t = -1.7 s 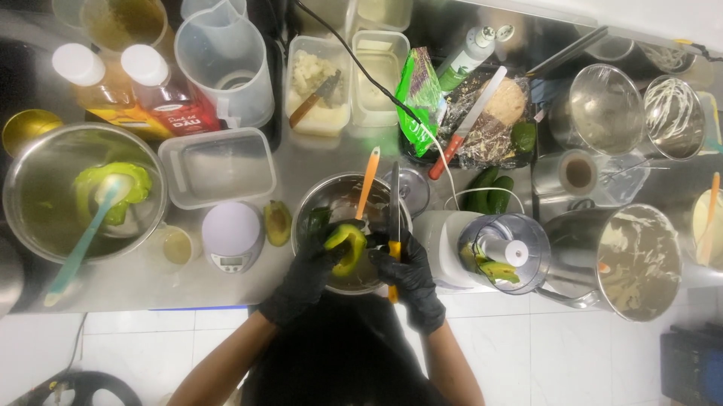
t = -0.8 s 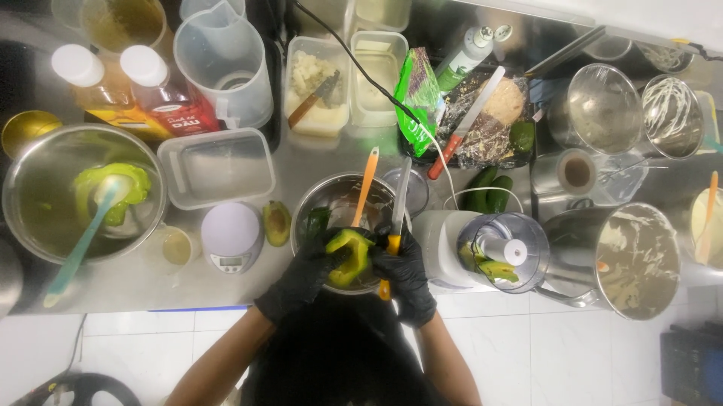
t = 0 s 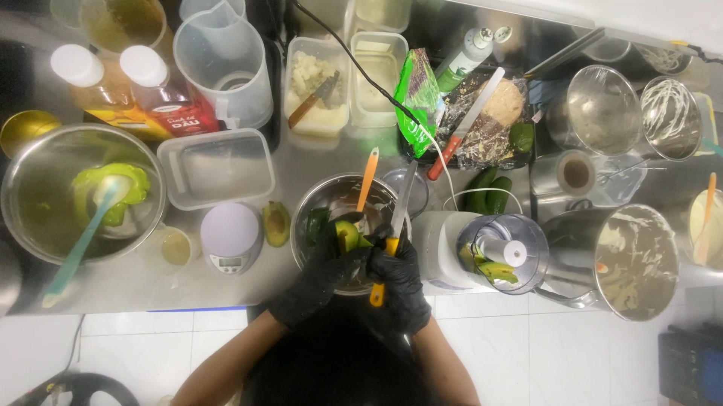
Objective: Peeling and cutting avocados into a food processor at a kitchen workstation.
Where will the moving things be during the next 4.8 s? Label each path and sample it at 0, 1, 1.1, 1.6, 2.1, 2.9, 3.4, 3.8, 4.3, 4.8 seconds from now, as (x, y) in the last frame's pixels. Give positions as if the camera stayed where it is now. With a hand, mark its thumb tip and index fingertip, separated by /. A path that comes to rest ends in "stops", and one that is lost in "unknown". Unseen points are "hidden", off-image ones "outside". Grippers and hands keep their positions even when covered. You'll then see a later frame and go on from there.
yellow-handled knife: (394, 230) (386, 240) (397, 240) (367, 233) (369, 233) (391, 231) (374, 236) (382, 238) (396, 236) (390, 239)
pitted avocado half: (349, 239) (346, 256) (319, 246) (327, 228) (336, 237) (345, 248) (346, 261) (344, 262) (315, 251) (349, 267)
left hand: (362, 256)/(355, 221) (348, 263)/(352, 242) (326, 248)/(338, 234) (338, 224)/(332, 216) (344, 229)/(342, 222) (357, 268)/(355, 219) (354, 280)/(363, 235) (352, 285)/(362, 240) (353, 284)/(355, 227) (361, 291)/(371, 227)
right hand: (373, 253)/(377, 236) (379, 258)/(374, 235) (393, 251)/(384, 231) (346, 262)/(350, 250) (353, 265)/(352, 250) (372, 261)/(371, 241) (364, 266)/(362, 249) (364, 265)/(362, 242) (373, 259)/(379, 250) (379, 267)/(376, 251)

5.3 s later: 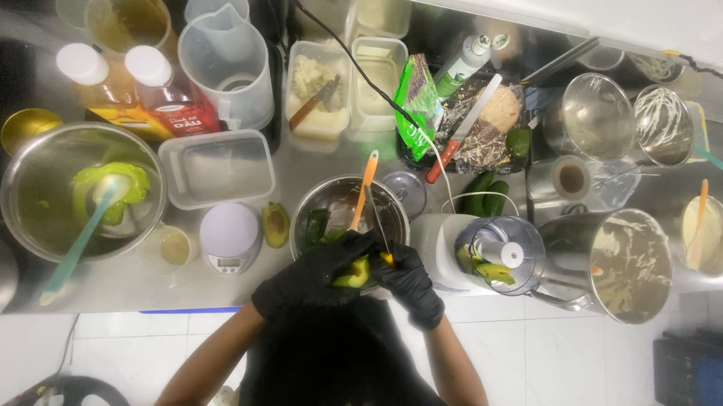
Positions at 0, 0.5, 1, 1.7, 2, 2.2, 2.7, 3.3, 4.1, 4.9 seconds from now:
yellow-handled knife: (381, 237) (383, 242) (397, 234) (425, 227) (394, 228) (383, 238) (362, 246) (378, 252) (403, 238) (357, 236)
pitted avocado half: (352, 272) (355, 242) (348, 250) (349, 275) (336, 263) (339, 256) (345, 260) (342, 262) (330, 268) (345, 247)
left hand: (359, 294)/(377, 239) (341, 213)/(365, 216) (346, 214)/(370, 214) (356, 243)/(368, 242) (341, 228)/(358, 233) (335, 214)/(349, 225) (340, 227)/(350, 228) (344, 217)/(358, 235) (351, 242)/(371, 242) (350, 254)/(355, 236)
right hand: (375, 263)/(372, 260) (376, 260)/(372, 248) (377, 243)/(373, 239) (412, 230)/(408, 223) (380, 240)/(382, 236) (368, 262)/(368, 249) (358, 270)/(358, 255) (362, 265)/(361, 254) (390, 259)/(391, 251) (355, 254)/(360, 241)

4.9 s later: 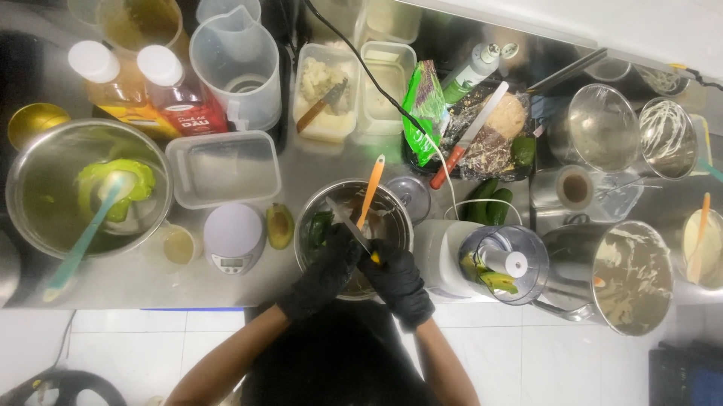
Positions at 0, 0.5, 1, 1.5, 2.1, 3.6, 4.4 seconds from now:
yellow-handled knife: (361, 240) (371, 236) (396, 241) (393, 245) (404, 248) (381, 248) (356, 256)
pitted avocado half: (349, 250) (355, 245) (354, 267) (343, 272) (334, 272) (346, 267) (349, 268)
left hand: (353, 258)/(358, 240) (364, 260)/(360, 220) (364, 268)/(374, 233) (357, 273)/(378, 247) (351, 269)/(374, 254) (351, 276)/(361, 245) (351, 281)/(359, 253)
right hand: (359, 258)/(364, 245) (368, 256)/(370, 242) (383, 261)/(379, 250) (387, 267)/(386, 260) (404, 262)/(392, 257) (377, 262)/(380, 262) (362, 277)/(367, 261)

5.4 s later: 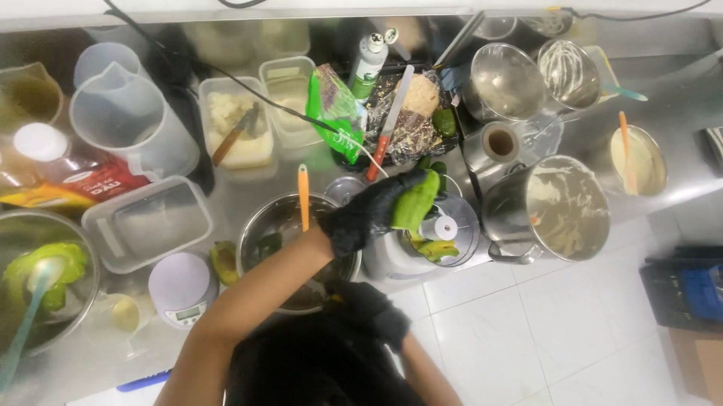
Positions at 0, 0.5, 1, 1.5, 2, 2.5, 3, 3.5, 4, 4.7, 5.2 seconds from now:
yellow-handled knife: (334, 298) (415, 252) (429, 265) (462, 257) (450, 257) (441, 251) (449, 251) (456, 262) (345, 282) (332, 284) (321, 293)
pitted avocado half: (416, 201) (392, 221) (414, 238) (393, 236) (429, 227) stops
avocado half with pit: (225, 263) (225, 263) (225, 263) (225, 263) (225, 263) (225, 263) (225, 263) (225, 263) (225, 263) (239, 260) (230, 283)
left hand: (411, 168)/(434, 176) (386, 175)/(416, 207) (415, 186)/(432, 240) (413, 190)/(439, 214) (441, 162)/(478, 220) (433, 177)/(473, 211) (432, 219)/(437, 210) (428, 214)/(431, 185) (239, 259)/(230, 256) (242, 259)/(226, 242) (243, 283)/(245, 273)
right hand: (333, 303)/(327, 286) (459, 281)/(436, 240) (457, 286)/(462, 246) (476, 282)/(489, 246) (489, 284)/(476, 247) (452, 284)/(470, 242) (461, 285)/(473, 244) (491, 285)/(481, 248) (373, 305)/(362, 274) (357, 302)/(343, 273) (350, 318)/(339, 291)

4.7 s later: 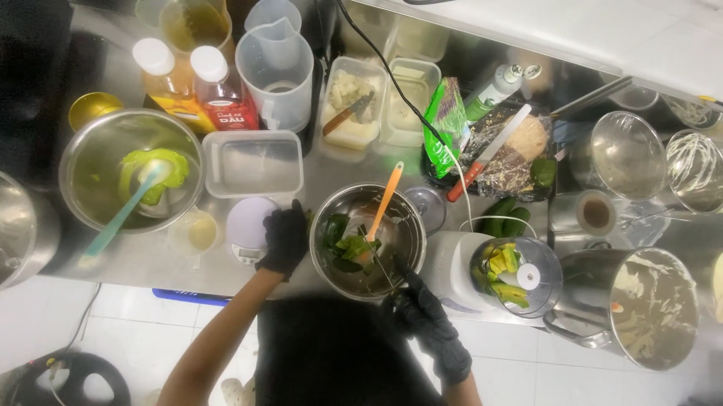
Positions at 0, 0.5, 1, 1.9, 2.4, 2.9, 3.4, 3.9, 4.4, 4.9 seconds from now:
yellow-handled knife: (386, 277) (373, 281) (382, 291) (378, 280) (419, 274) (403, 249) (399, 249) (402, 250) (413, 252) (416, 246)
avocado half with pit: (305, 222) (307, 240) (360, 231) (347, 239) (347, 248) (373, 262) (374, 263) (370, 264) (374, 264) (378, 256)
left hand: (303, 223)/(294, 202) (310, 245)/(311, 236) (342, 216)/(361, 208) (336, 246)/(344, 249) (346, 239)/(350, 222) (365, 270)/(379, 243) (373, 269)/(386, 248) (376, 255)/(381, 247) (380, 253)/(388, 241) (387, 279)/(376, 209)
right hand: (406, 303)/(399, 271) (393, 316)/(390, 287) (403, 327)/(401, 299) (393, 299)/(378, 301) (418, 293)/(414, 269) (401, 277)/(407, 262) (393, 273)/(392, 264) (386, 270)/(388, 273) (402, 267)/(398, 268) (400, 263)/(399, 259)

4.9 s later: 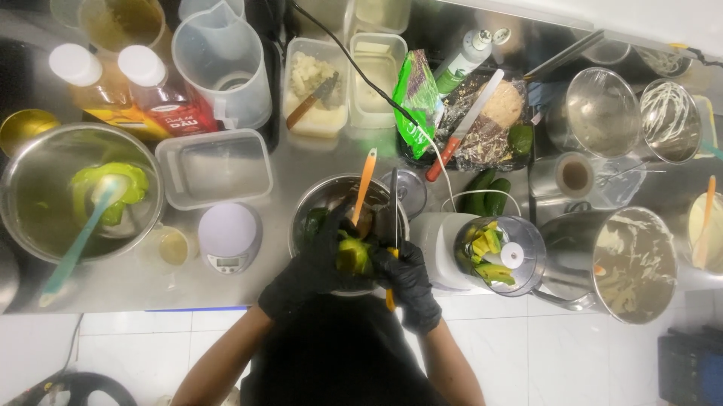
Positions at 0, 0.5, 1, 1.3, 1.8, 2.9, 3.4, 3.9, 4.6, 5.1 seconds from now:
yellow-handled knife: (393, 237) (391, 234) (386, 233) (392, 245) (387, 248) (385, 252) (399, 255) (437, 233) (347, 254) (349, 256)
avocado half with pit: (352, 255) (353, 244) (329, 248) (351, 280) (351, 286) (359, 254) (359, 264) (329, 264) (340, 266) (336, 267)
left hand: (365, 276)/(347, 204) (354, 262)/(356, 227) (344, 268)/(351, 223) (349, 274)/(368, 249) (346, 274)/(363, 253) (369, 275)/(372, 228) (354, 265)/(368, 222) (326, 231)/(345, 210) (326, 232)/(334, 214) (330, 229)/(347, 232)
right hand: (379, 256)/(377, 251) (376, 247)/(375, 237) (380, 256)/(378, 249) (379, 266)/(373, 255) (381, 284)/(378, 271) (364, 279)/(367, 260) (378, 275)/(374, 261) (430, 253)/(415, 243) (346, 276)/(348, 260) (345, 280)/(350, 257)

